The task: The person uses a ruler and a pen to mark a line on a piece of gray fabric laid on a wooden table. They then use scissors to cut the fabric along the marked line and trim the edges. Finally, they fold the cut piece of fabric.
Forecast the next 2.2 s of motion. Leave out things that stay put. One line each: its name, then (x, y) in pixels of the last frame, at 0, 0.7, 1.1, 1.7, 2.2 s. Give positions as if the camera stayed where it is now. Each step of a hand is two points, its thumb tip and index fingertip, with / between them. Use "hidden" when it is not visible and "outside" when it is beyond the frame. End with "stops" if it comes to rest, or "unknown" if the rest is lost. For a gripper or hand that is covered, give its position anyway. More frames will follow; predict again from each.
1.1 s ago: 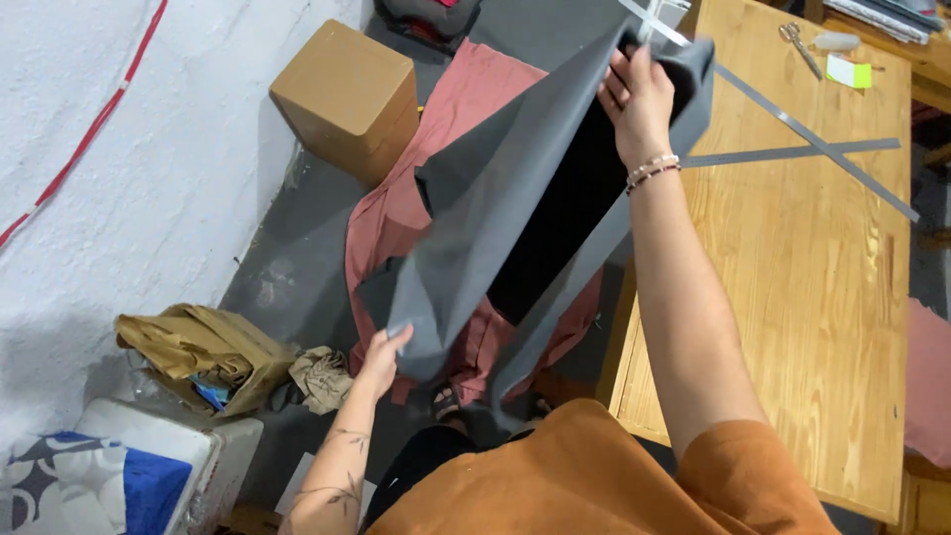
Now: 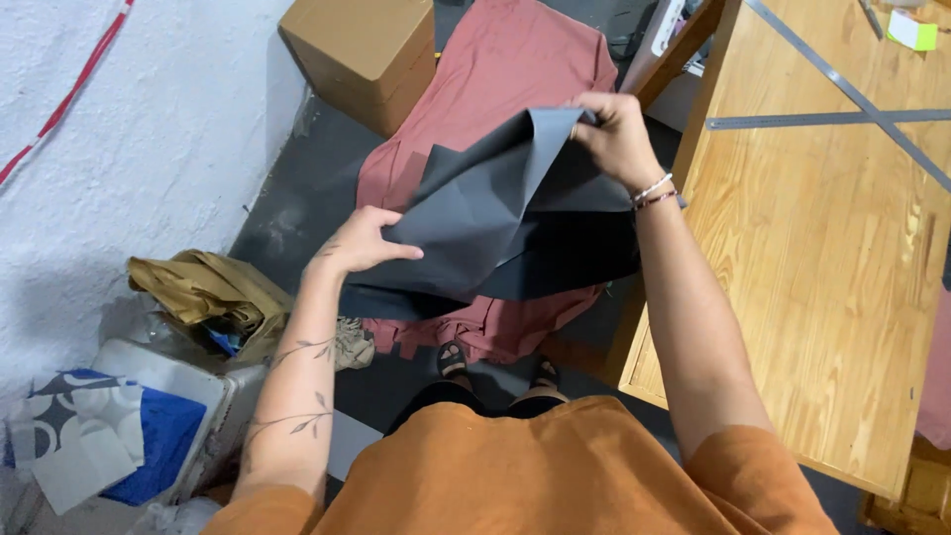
gray fabric with black backing: (498, 215) (511, 199) (515, 229) (514, 236) (525, 210)
left hand: (422, 253)/(413, 246) (521, 216)/(484, 219) (505, 231)/(495, 229) (478, 232)/(457, 223) (428, 107)/(433, 99)
right hand: (553, 127)/(556, 121) (548, 162)/(523, 141) (556, 198)/(521, 145) (600, 180)/(599, 177) (624, 216)/(650, 198)

